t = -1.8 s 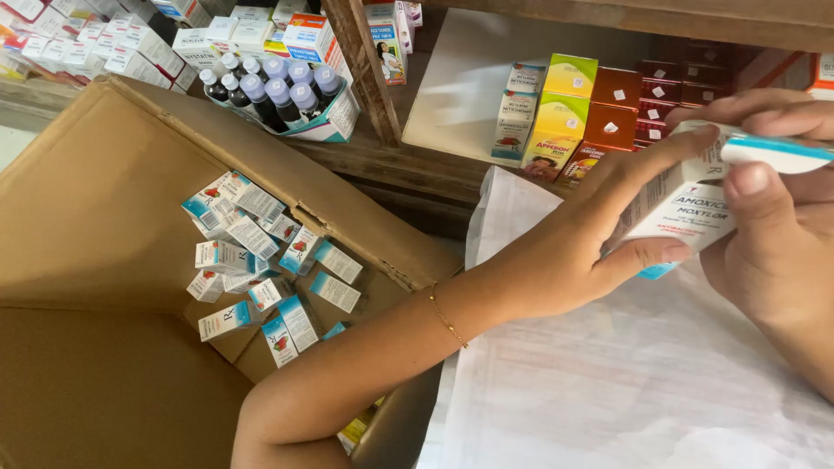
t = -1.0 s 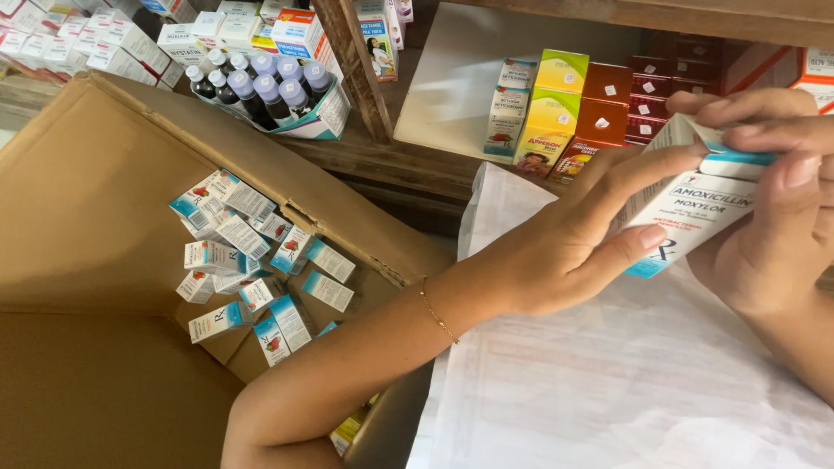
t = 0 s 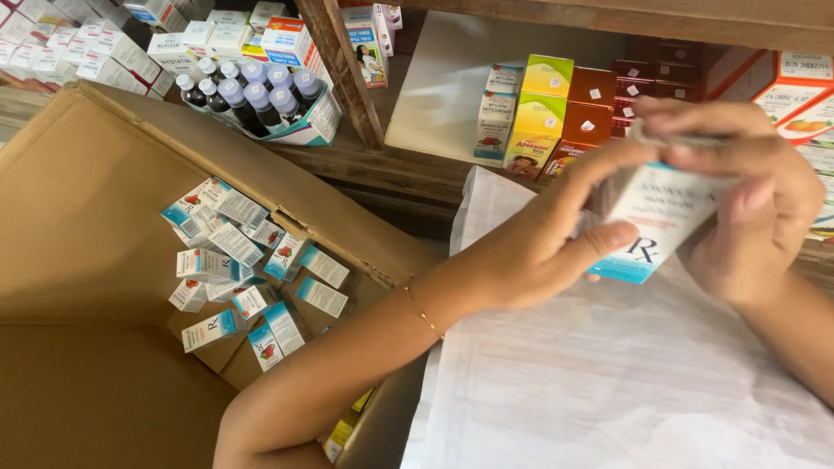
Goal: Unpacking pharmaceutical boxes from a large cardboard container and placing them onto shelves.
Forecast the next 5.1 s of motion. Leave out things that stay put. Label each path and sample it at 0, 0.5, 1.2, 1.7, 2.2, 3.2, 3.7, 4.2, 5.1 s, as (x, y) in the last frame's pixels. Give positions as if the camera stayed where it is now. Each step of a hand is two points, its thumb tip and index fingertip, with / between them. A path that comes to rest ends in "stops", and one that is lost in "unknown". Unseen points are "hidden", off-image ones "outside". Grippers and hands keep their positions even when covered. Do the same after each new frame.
white and teal amoxicillin box: (652, 208) (632, 184) (529, 125) (485, 156) (487, 155) (488, 151) (485, 151) (488, 148) (496, 116)
left hand: (633, 237)/(631, 171) (581, 150)/(604, 97) (517, 182)/(511, 122) (475, 187)/(464, 150) (483, 183)/(469, 148) (489, 167)/(481, 134) (491, 168)/(472, 133) (489, 252)/(474, 250) (273, 271)/(259, 258)
right hand: (758, 187)/(684, 161) (689, 206)/(598, 98) (550, 142)/(548, 65) (489, 163)/(490, 124) (492, 164)/(500, 130) (494, 156)/(500, 121) (503, 158)/(495, 118) (492, 158)/(488, 122) (462, 368)/(430, 341)

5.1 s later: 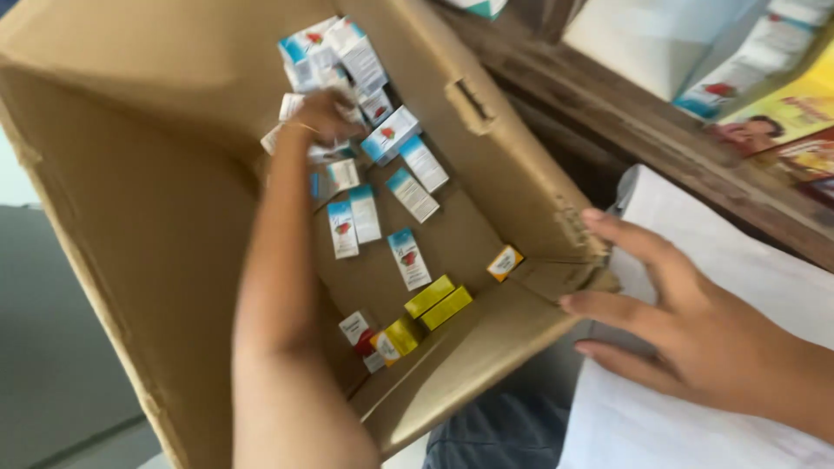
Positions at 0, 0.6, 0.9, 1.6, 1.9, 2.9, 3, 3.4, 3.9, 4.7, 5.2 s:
white and teal amoxicillin box: (336, 111) (356, 52) outside outside outside outside outside outside outside outside outside
left hand: (364, 140)/(352, 119) (320, 69)/(329, 32) (823, 167)/outside outside outside outside outside outside outside outside outside
right hand: (592, 355)/(571, 310) (636, 314)/(626, 221) outside outside outside outside outside outside outside outside outside

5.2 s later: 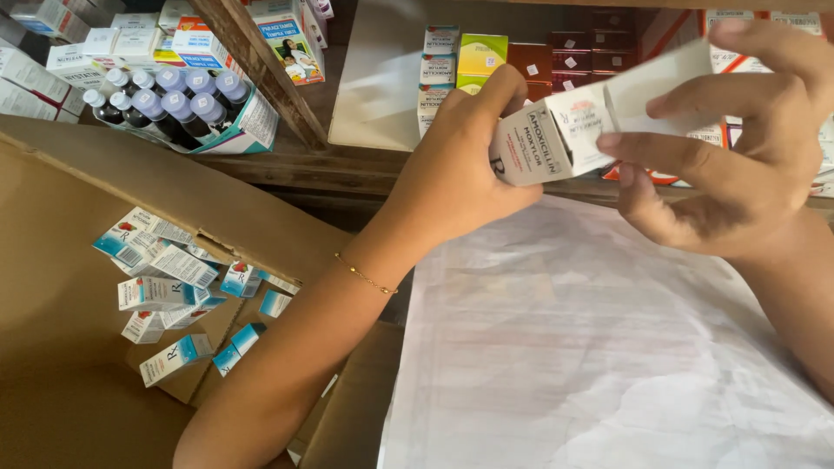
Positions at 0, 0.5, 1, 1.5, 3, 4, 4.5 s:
white and teal amoxicillin box: (541, 143) (558, 149) (548, 150) (562, 166) (591, 125) (615, 133) (567, 145)
left hand: (540, 173)/(519, 110) (563, 192)/(560, 84) (573, 223)/(551, 103) (552, 224)/(546, 117) (602, 174)/(560, 58) (605, 188)/(599, 55) (583, 177)/(563, 62)
right hand: (625, 171)/(615, 149) (603, 183)/(625, 106) (632, 137)/(628, 127) (606, 173)/(600, 135) (614, 162)/(658, 86) (670, 123)/(678, 81) (605, 142)/(589, 107)

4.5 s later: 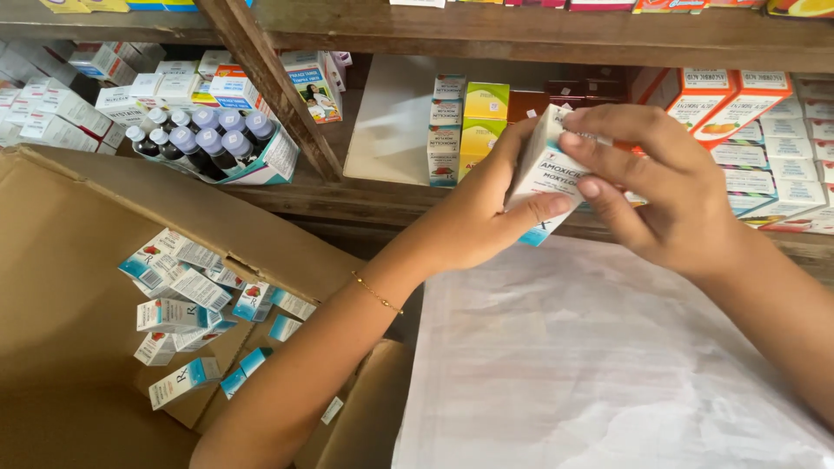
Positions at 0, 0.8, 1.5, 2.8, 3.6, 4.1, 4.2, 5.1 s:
white and teal amoxicillin box: (554, 176) (554, 118) (459, 166) (467, 168) (469, 151) (467, 160) (465, 162) (460, 149)
white and teal amoxicillin box: (253, 361) (253, 361) (253, 361) (253, 361) (253, 361) (253, 361) (253, 361) (292, 356)
left hand: (568, 203)/(550, 106) (546, 169)/(512, 115) (451, 185)/(451, 114) (443, 175)/(444, 137) (451, 159)/(451, 123) (454, 157)/(457, 114) (448, 148)/(450, 105) (286, 371)/(266, 343)
right hand: (587, 174)/(570, 144) (570, 141)/(564, 100) (463, 169)/(467, 121) (472, 178)/(468, 137) (475, 161)/(475, 122) (475, 162)/(476, 112) (469, 164)/(468, 114) (448, 376)/(426, 298)

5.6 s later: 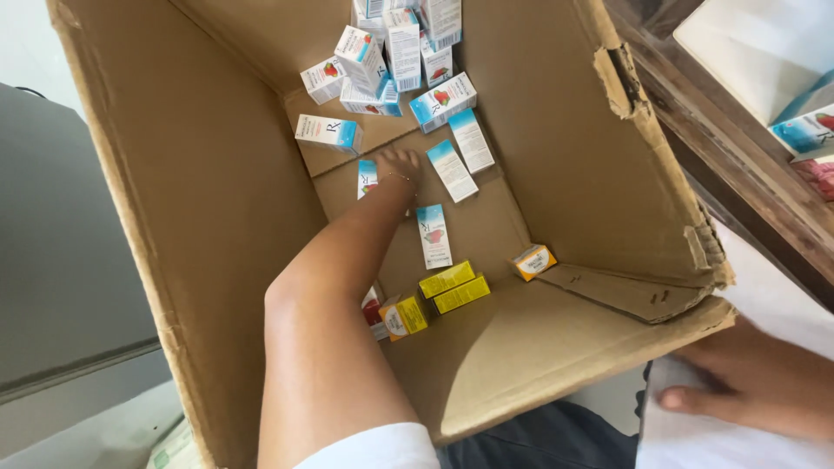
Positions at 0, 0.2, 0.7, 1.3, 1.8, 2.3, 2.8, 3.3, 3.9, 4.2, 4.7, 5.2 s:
white and teal amoxicillin box: (397, 182) (399, 183) (404, 192) outside outside outside outside outside outside outside outside outside
left hand: (411, 208)/(409, 148) (406, 208)/(409, 151) (405, 220)/(426, 142) outside outside outside outside outside outside outside outside outside
right hand: (666, 396)/(638, 328) (651, 379)/(649, 352) (611, 332)/(616, 275) outside outside outside outside outside outside outside outside outside

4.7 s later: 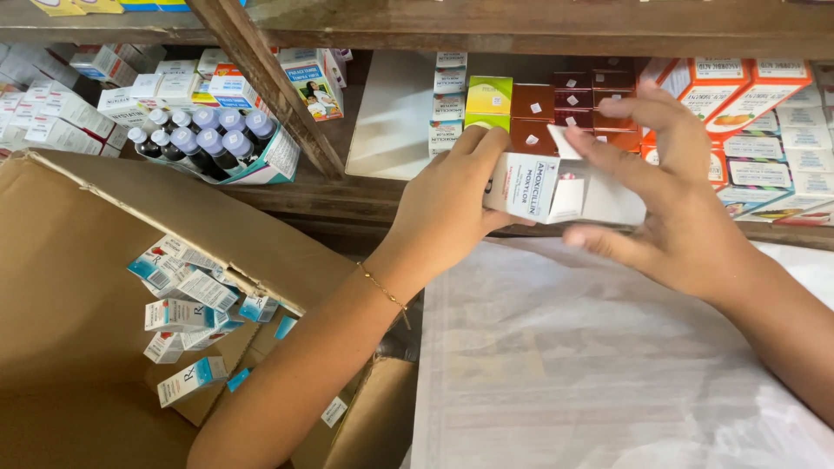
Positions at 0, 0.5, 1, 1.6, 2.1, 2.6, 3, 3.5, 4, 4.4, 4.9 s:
white and teal amoxicillin box: (525, 186) (529, 182) (530, 180) (545, 207) (545, 177) (551, 180) (547, 168) (598, 183) (602, 213) (599, 212) (587, 212)
dark medicine bottle with red and white cap: hidden hidden (579, 170) (618, 154) (652, 140) (631, 159) (603, 143) hidden hidden hidden hidden
left hand: (515, 219)/(503, 142) (509, 212)/(499, 147) (509, 210)/(497, 151) (515, 226)/(511, 173) (517, 209)/(502, 147) (522, 216)/(506, 151) (535, 206)/(516, 138) (572, 233)/(563, 133) (580, 268)/(606, 170) (582, 262)/(594, 140) (571, 263)/(585, 141)
right hand: (574, 231)/(574, 144) (579, 216)/(580, 167) (614, 221)/(618, 218) (603, 222)/(604, 195) (699, 147)/(709, 124) (682, 153)/(686, 129) (699, 176)/(729, 115) (598, 210)/(633, 140) (604, 235)/(697, 148) (651, 195)/(647, 173) (644, 197)/(632, 174)

